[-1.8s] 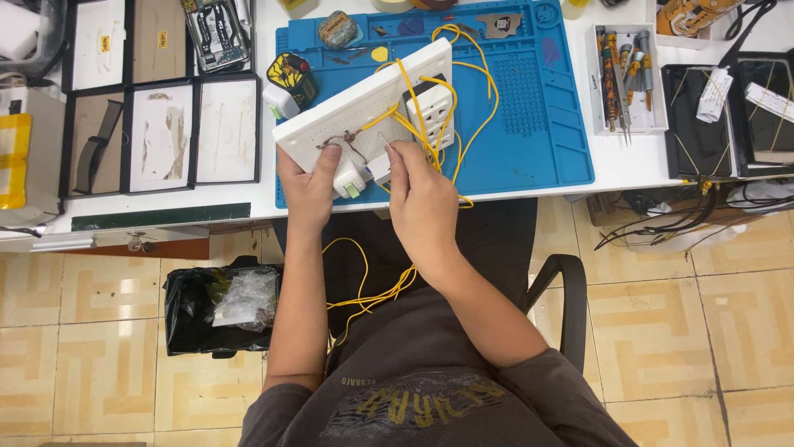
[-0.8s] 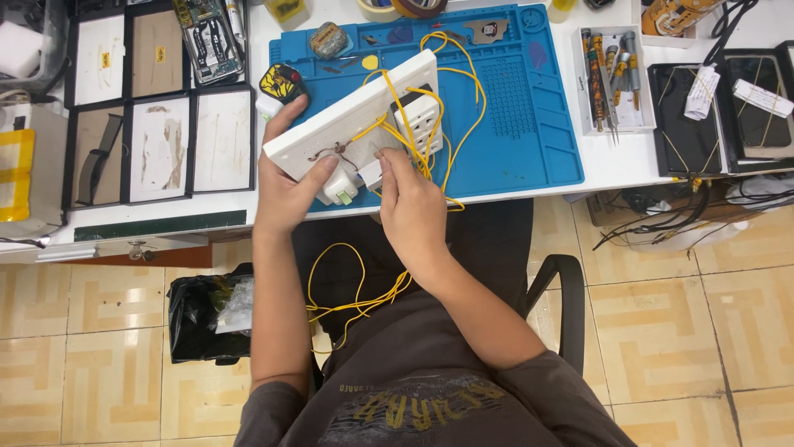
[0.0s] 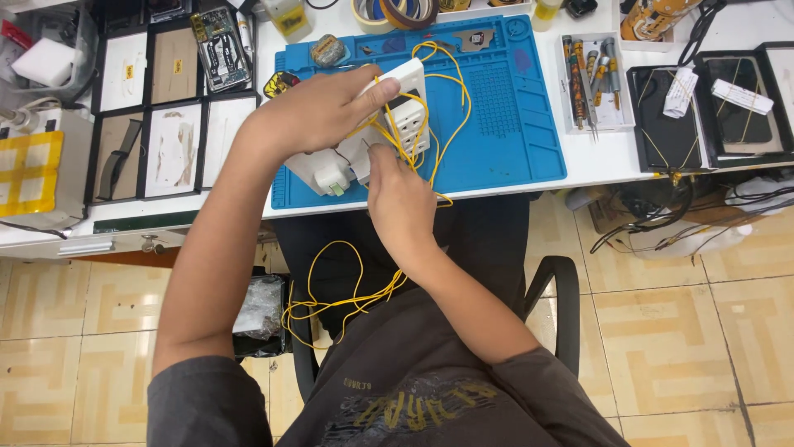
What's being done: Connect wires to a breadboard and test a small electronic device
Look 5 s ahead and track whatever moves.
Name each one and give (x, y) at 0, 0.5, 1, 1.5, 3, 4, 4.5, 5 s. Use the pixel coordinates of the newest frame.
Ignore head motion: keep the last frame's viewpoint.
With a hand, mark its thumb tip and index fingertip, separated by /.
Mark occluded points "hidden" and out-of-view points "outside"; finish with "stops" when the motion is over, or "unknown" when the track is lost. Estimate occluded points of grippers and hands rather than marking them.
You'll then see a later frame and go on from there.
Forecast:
long yellow wires: (416, 161) (416, 163) (416, 168) (422, 182) (415, 163) stops
left hand: (394, 87)/(370, 112) (393, 91)/(370, 109) (398, 96)/(367, 113) (402, 91)/(385, 93) (394, 99)/(381, 91) (348, 66)/(364, 67) (348, 68)/(367, 72) (351, 71)/(369, 75)
right hand: (374, 162)/(374, 157) (373, 153)/(363, 159) (377, 163)/(373, 161) (379, 167)/(375, 159) (380, 162)/(372, 155) (362, 164)/(372, 167) (368, 158)/(377, 170) (368, 163)/(376, 174)

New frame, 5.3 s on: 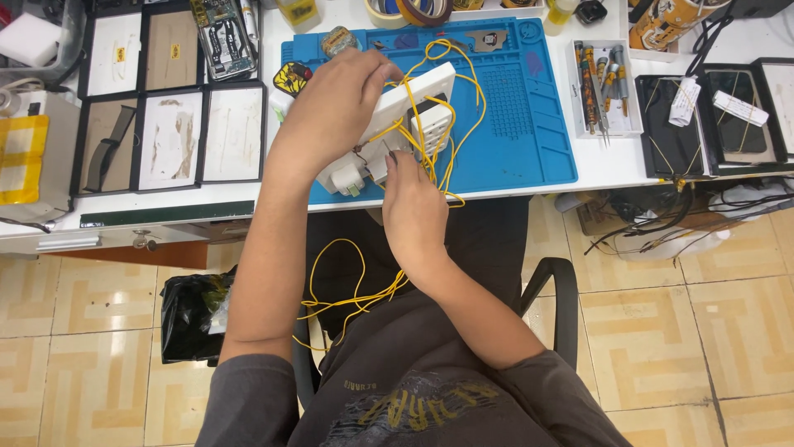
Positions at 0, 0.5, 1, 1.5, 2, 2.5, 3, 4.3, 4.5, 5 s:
left hand: (384, 67)/(396, 77) (398, 70)/(390, 76) (398, 133)/(427, 73) (383, 139)/(405, 92) (381, 140)/(403, 91) (413, 109)/(413, 65) (355, 55)/(372, 30) (392, 57)/(349, 98) stops
right hand: (387, 165)/(395, 164) (380, 144)/(386, 153) (387, 150)/(388, 149) (389, 160)/(388, 176) (395, 177)/(397, 189) (401, 183)/(395, 163) (392, 162)/(394, 151) (389, 161)/(389, 148) (391, 162)/(392, 146) (386, 154)/(387, 154)

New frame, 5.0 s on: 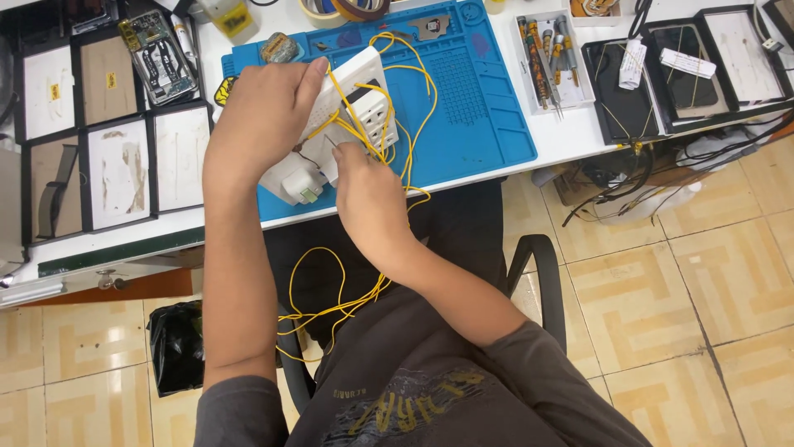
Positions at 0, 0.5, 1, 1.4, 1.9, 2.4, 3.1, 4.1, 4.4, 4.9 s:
long yellow wires: (385, 161) (385, 158) (381, 154) (389, 152) (385, 162) (387, 166) (385, 165) (395, 179) (390, 164) (380, 155)

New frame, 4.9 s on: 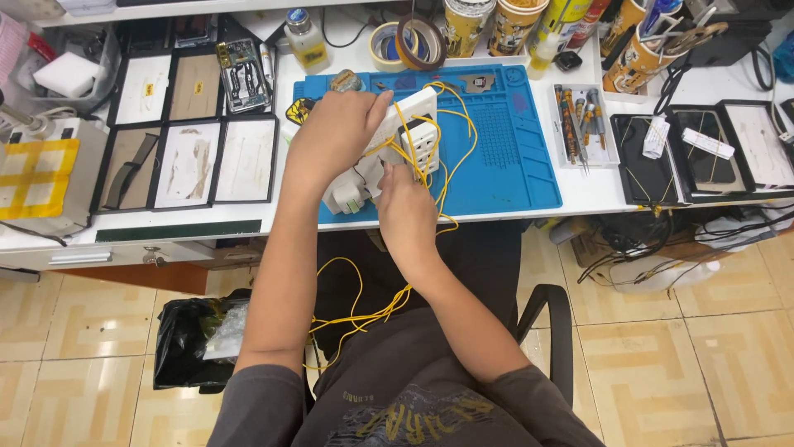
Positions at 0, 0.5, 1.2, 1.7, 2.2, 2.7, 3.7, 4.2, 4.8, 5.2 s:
left hand: (388, 95)/(372, 134) (395, 102)/(376, 136) (398, 103)/(376, 141) (395, 100)/(373, 140) (388, 91)/(355, 129) (389, 94)/(359, 132) (389, 94)/(359, 131) (394, 96)/(359, 135) (392, 96)/(363, 131) (391, 96)/(366, 131)
right hand: (387, 169)/(387, 189) (383, 168)/(385, 179) (387, 176)/(387, 205) (390, 186)/(395, 212) (393, 211)/(390, 222) (390, 195)/(383, 170) (384, 194)/(380, 169) (384, 197)/(383, 173) (390, 201)/(384, 190) (389, 186)/(377, 185)

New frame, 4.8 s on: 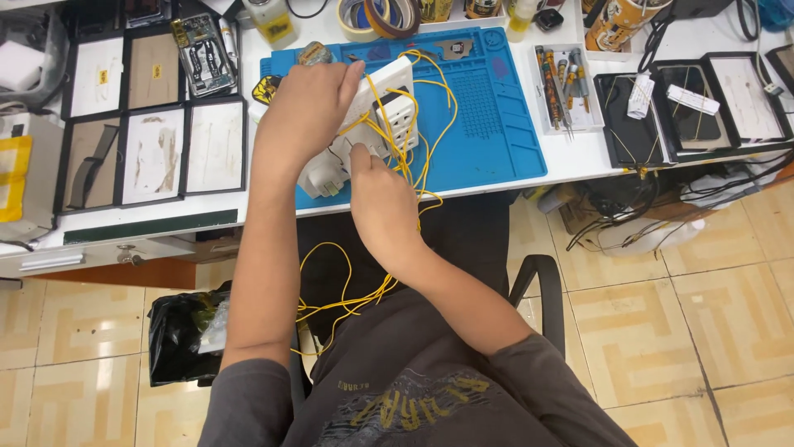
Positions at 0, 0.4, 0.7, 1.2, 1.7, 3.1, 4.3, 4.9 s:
long yellow wires: (406, 168) (403, 157) (407, 150) (408, 179) (406, 178) (399, 170) (404, 164) (402, 159)
right hand: (369, 180)/(362, 168) (367, 164)/(354, 164) (368, 158)/(359, 155) (357, 174)/(354, 160) (365, 177)/(358, 166) (364, 188)/(352, 175) (372, 166)/(367, 157) (369, 164)/(369, 157)

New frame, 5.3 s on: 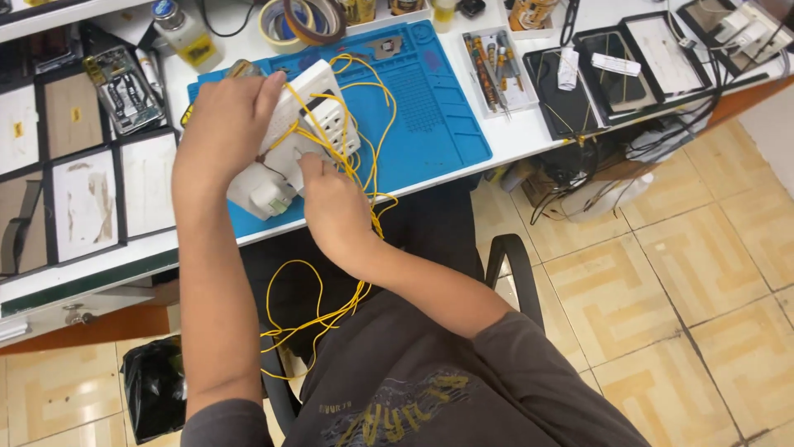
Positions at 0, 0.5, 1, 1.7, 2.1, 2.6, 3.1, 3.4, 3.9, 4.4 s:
white electrical board with socket and switches: (283, 142) (286, 144) (291, 144) (325, 189) (300, 203) (289, 205) (287, 183) (288, 186) (308, 159) (314, 151)
long yellow wires: (357, 176) (358, 183) (356, 183) (327, 142) (290, 150) (265, 152) (268, 134) (267, 135) (346, 174) (379, 184)
left hand: (281, 77)/(256, 124) (284, 80)/(254, 127) (295, 96)/(273, 138) (356, 201)/(326, 193) (345, 205)/(315, 193) (312, 205)/(311, 196) (290, 187)/(311, 171) (297, 190)/(315, 167) (317, 148)/(316, 118) (321, 147)/(317, 115)
right hand: (318, 184)/(311, 172) (305, 179)/(307, 169) (308, 183)/(320, 185) (338, 232)/(338, 234) (428, 235)/(422, 251) (353, 95)/(351, 97) (265, 83)/(266, 84) (270, 91)/(268, 87) (280, 97)/(277, 91) (282, 100)/(282, 97)

